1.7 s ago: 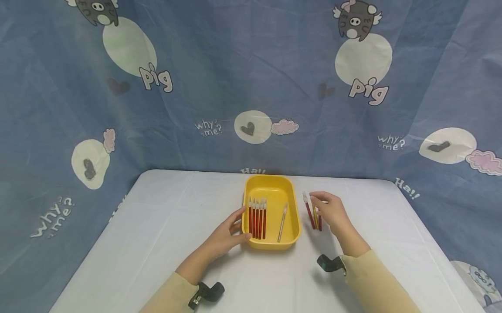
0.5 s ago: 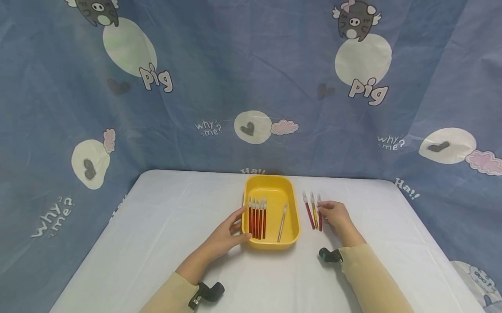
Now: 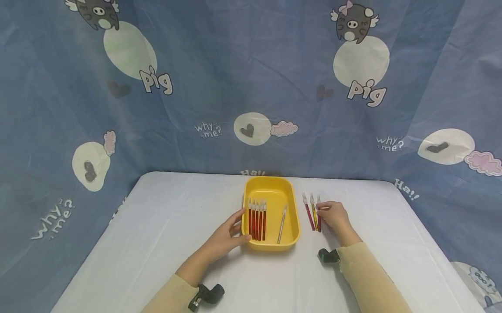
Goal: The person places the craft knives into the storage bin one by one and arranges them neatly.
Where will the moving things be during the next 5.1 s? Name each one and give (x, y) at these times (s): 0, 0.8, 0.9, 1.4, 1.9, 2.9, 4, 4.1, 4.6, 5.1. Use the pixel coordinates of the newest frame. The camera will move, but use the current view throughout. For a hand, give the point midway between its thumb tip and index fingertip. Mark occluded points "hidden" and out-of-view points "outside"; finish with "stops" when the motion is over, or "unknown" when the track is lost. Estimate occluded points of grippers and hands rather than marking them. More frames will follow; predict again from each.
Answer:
red craft knife: (319, 214) (319, 214) (320, 214) (325, 212) (326, 209) (313, 207) (278, 209) (277, 209) (273, 212) (269, 217)
right hand: (310, 209) (311, 208) (312, 208) (317, 205) (318, 200) (304, 198) (270, 203) (267, 203) (263, 207) (261, 211)

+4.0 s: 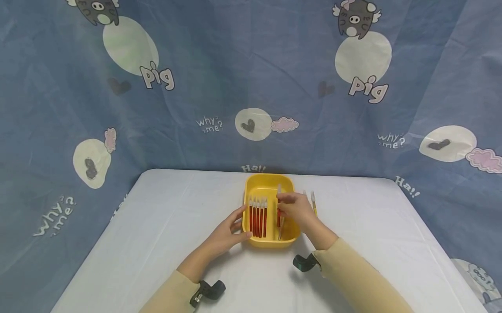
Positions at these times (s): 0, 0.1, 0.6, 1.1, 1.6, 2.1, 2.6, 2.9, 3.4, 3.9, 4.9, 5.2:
red craft knife: (278, 206) (277, 207) (273, 210) (270, 214) stops
right hand: (270, 200) (268, 201) (264, 204) (261, 208) (262, 208) (263, 208) (263, 208) (262, 209) (263, 209) (264, 203) (296, 195) (305, 195)

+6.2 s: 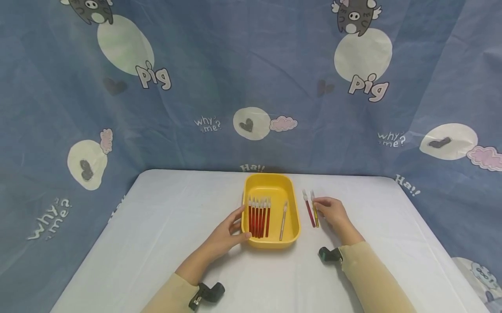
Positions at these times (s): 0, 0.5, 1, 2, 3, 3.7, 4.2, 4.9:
gold craft knife: (315, 210) (316, 210) (315, 209) (319, 208) (298, 205) (286, 205) (275, 210) (272, 217)
right hand: (306, 202) (304, 206) (305, 205) (310, 202) (289, 199) (278, 198) (267, 204) (266, 206)

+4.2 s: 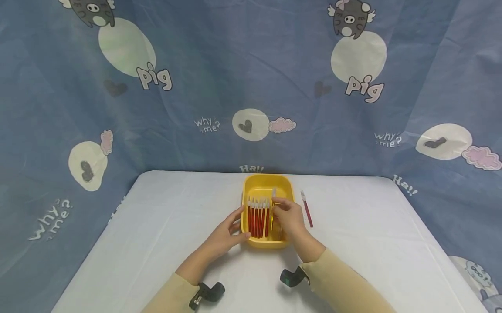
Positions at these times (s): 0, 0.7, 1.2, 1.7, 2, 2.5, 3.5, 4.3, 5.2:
gold craft knife: (273, 209) (270, 216) (270, 217) (270, 218) (270, 218) (273, 220) (279, 221) stops
right hand: (265, 203) (265, 206) (265, 208) (265, 209) (264, 210) (265, 208) (270, 196) (293, 194) (297, 204)

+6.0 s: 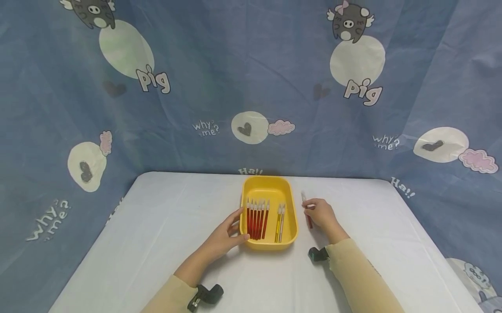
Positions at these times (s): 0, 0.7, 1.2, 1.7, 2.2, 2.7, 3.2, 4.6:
red craft knife: (307, 210) (308, 212) (310, 213) (301, 209) (291, 205) (282, 206) (276, 212) (269, 218)
right hand: (296, 208) (298, 208) (300, 209) (293, 204) (282, 200) (274, 201) (267, 206) (263, 209)

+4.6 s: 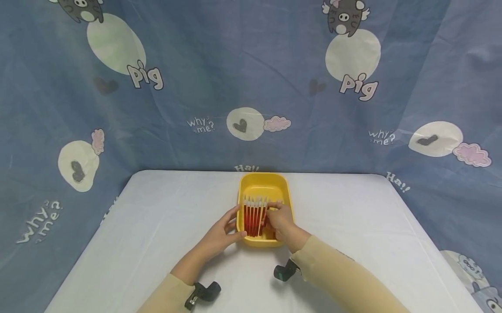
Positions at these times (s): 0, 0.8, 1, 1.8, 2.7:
right hand: (260, 206) (261, 208) (261, 208) (261, 204) (280, 190)

